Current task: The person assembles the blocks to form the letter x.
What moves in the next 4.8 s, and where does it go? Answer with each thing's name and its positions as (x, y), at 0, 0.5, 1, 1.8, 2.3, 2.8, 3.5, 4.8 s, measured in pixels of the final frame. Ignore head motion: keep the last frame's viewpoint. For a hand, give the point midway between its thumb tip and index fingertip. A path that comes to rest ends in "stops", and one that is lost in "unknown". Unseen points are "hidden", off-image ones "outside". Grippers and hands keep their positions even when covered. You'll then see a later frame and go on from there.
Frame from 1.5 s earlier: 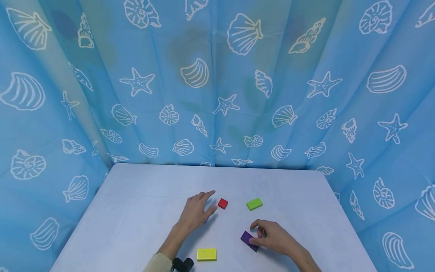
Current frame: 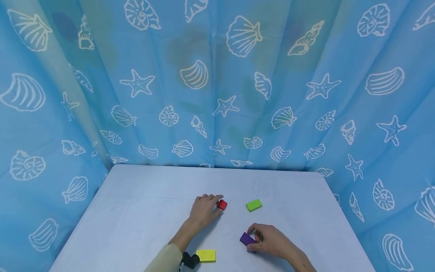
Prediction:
small red square block: (222, 205) (222, 205) (222, 206) (222, 206) (222, 206) (223, 206) (225, 212) (233, 223)
dark purple rectangular block: (249, 241) (249, 241) (249, 241) (249, 241) (249, 241) (249, 241) (248, 240) (245, 232)
left hand: (226, 201) (226, 202) (225, 202) (225, 201) (225, 201) (225, 202) (227, 208) (235, 218)
right hand: (249, 236) (249, 236) (248, 236) (249, 237) (248, 237) (248, 237) (248, 236) (245, 228)

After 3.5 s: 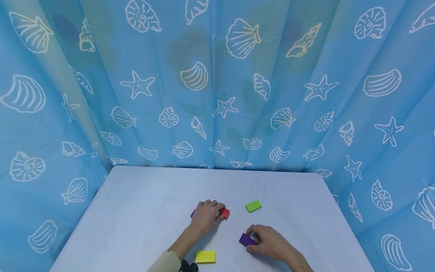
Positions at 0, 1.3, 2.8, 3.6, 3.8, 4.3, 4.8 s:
small red square block: (225, 213) (233, 224) (232, 228) stops
dark purple rectangular block: (248, 241) (245, 233) (241, 234) stops
left hand: (227, 209) (235, 219) (235, 223) stops
right hand: (248, 237) (244, 229) (241, 231) stops

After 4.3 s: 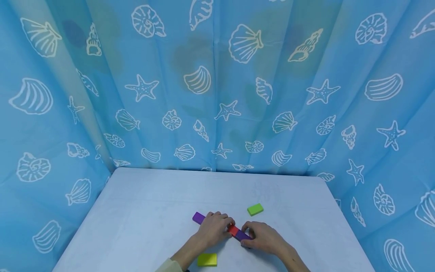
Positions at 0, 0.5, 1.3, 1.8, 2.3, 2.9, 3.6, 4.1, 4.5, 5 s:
left hand: (236, 226) (236, 227) (237, 227) (237, 226) (230, 224) (224, 242) (215, 253) (212, 255) stops

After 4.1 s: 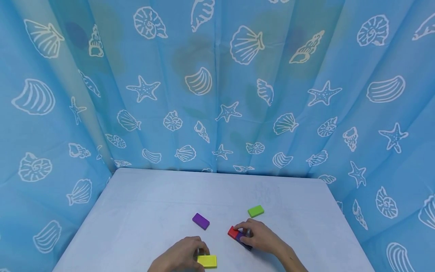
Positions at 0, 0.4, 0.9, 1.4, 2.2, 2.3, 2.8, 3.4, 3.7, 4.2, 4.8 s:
yellow rectangular block: (207, 261) (207, 261) (207, 261) (209, 258) (217, 249) (219, 248) (223, 244) (224, 243) stops
left hand: (212, 257) (211, 258) (212, 257) (214, 254) (221, 247) (222, 246) (226, 243) (228, 240) stops

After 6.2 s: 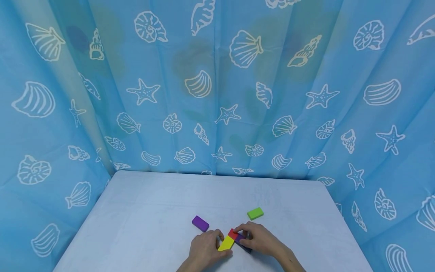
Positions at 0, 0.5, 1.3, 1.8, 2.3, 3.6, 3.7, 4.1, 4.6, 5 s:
left hand: (230, 242) (226, 235) (220, 229) (214, 225) (208, 220) stops

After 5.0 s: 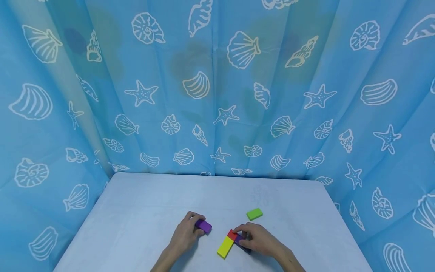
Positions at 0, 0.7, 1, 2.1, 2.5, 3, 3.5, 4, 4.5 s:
bright purple rectangular block: (204, 226) (205, 226) (205, 226) (207, 226) (208, 227) (209, 227) (211, 226) stops
left hand: (209, 221) (210, 221) (210, 221) (211, 222) (212, 222) (213, 222) (215, 222) stops

